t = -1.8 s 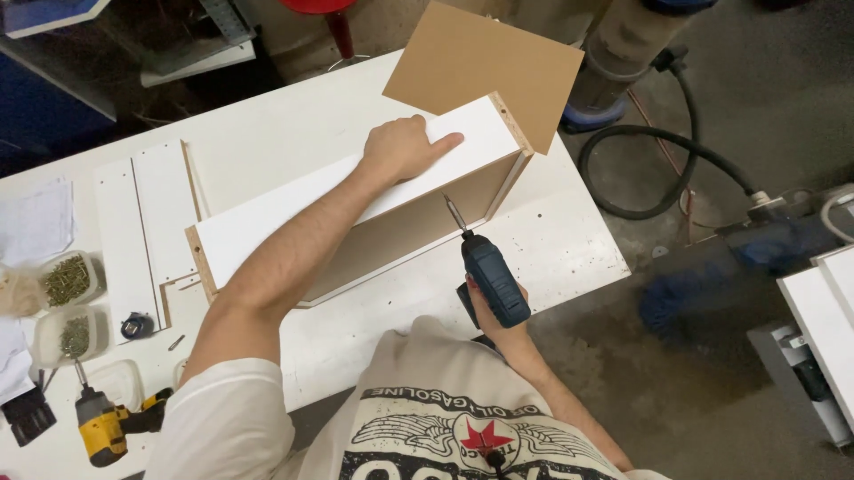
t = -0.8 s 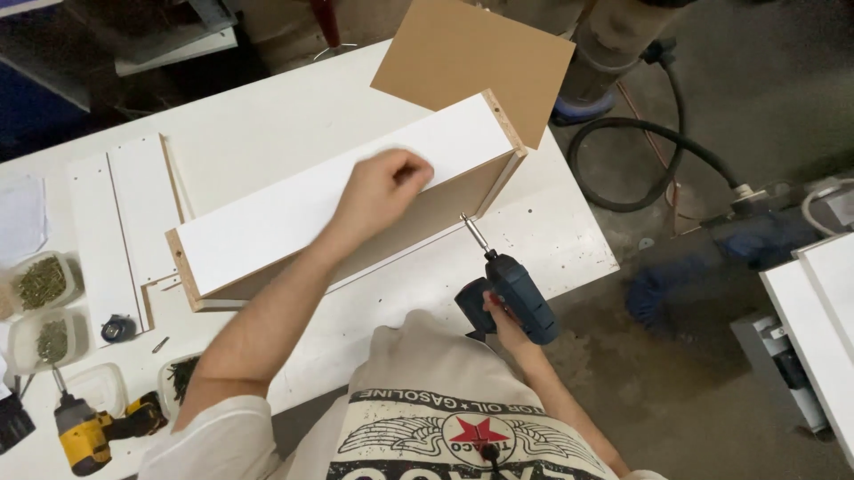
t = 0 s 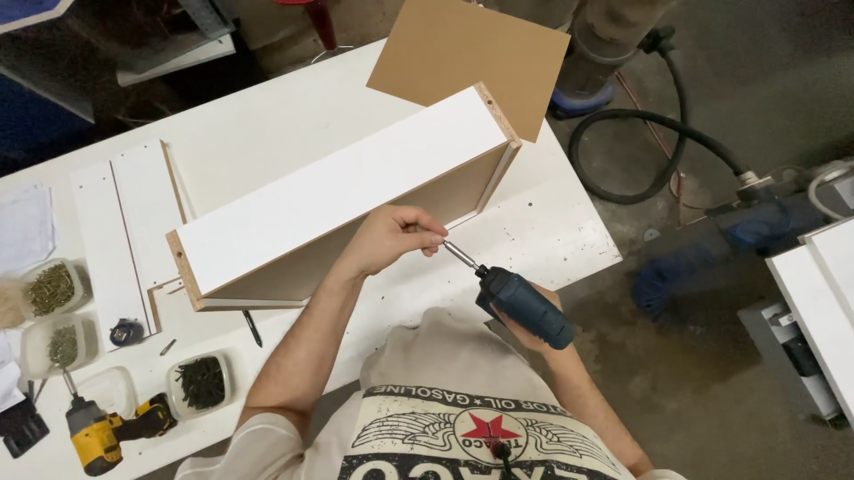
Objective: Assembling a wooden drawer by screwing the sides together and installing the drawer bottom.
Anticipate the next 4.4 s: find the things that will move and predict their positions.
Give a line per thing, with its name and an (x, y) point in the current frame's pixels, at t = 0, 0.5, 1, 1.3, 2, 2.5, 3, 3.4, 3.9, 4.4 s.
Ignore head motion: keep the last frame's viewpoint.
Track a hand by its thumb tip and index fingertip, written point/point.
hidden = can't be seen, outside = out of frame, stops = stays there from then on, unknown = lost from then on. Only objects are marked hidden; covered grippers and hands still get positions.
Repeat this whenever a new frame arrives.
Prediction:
dark blue cordless screwdriver: (523, 305) (495, 284) (518, 287) (510, 282) (480, 272) (490, 276) (437, 326) (339, 358) (286, 377) (266, 387)
small metal screw: (442, 239) (438, 206) (434, 226) (439, 214) (434, 192) (431, 201) hidden hidden hidden hidden
left hand: (439, 242)/(442, 231) (433, 209)/(438, 206) (430, 224)/(435, 221) (435, 210)/(438, 211) (430, 191)/(439, 185) (426, 200)/(436, 196) (286, 346)/(293, 342) (28, 374)/(32, 378) (107, 342)/(93, 342) (58, 333)/(63, 335)
right hand: (505, 302)/(510, 291) (472, 292)/(479, 277) (495, 295)/(496, 280) (488, 287)/(493, 274) (468, 281)/(476, 273) (469, 281)/(477, 277) (425, 348)/(416, 328) (337, 380)/(324, 352) (274, 391)/(271, 368) (257, 401)/(260, 377)

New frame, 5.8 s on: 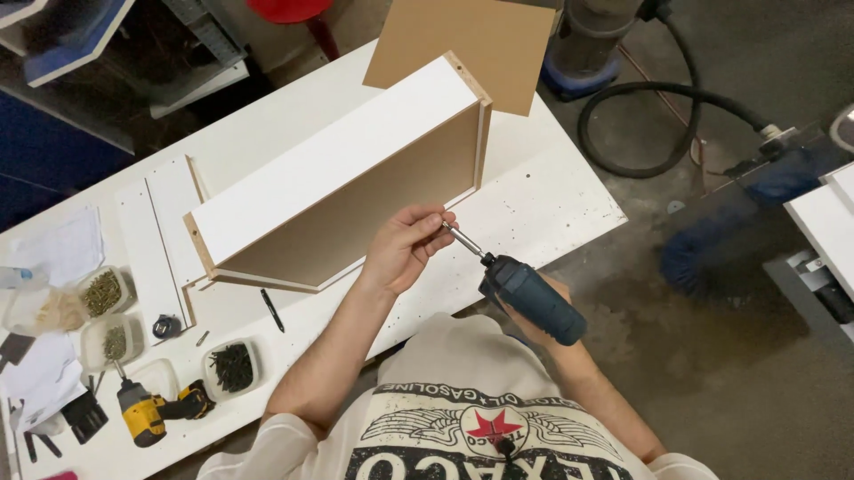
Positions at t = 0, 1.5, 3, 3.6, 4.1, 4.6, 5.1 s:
dark blue cordless screwdriver: (531, 299) (468, 225) (468, 224) (464, 217) (469, 238) (500, 270) (427, 298)
small metal screw: (444, 223) (417, 155) (415, 152) (410, 147) hidden hidden hidden
left hand: (436, 218)/(439, 207) (414, 157)/(418, 150) (410, 75)/(384, 108) (409, 77)/(384, 109) (407, 77)/(382, 94) (366, 172)/(338, 131) (276, 290)/(247, 270)
right hand: (495, 288)/(502, 274) (450, 234)/(453, 220) (452, 232)/(450, 230) (453, 227)/(448, 221) (452, 239)/(454, 232) (472, 281)/(479, 277) (406, 320)/(413, 318)

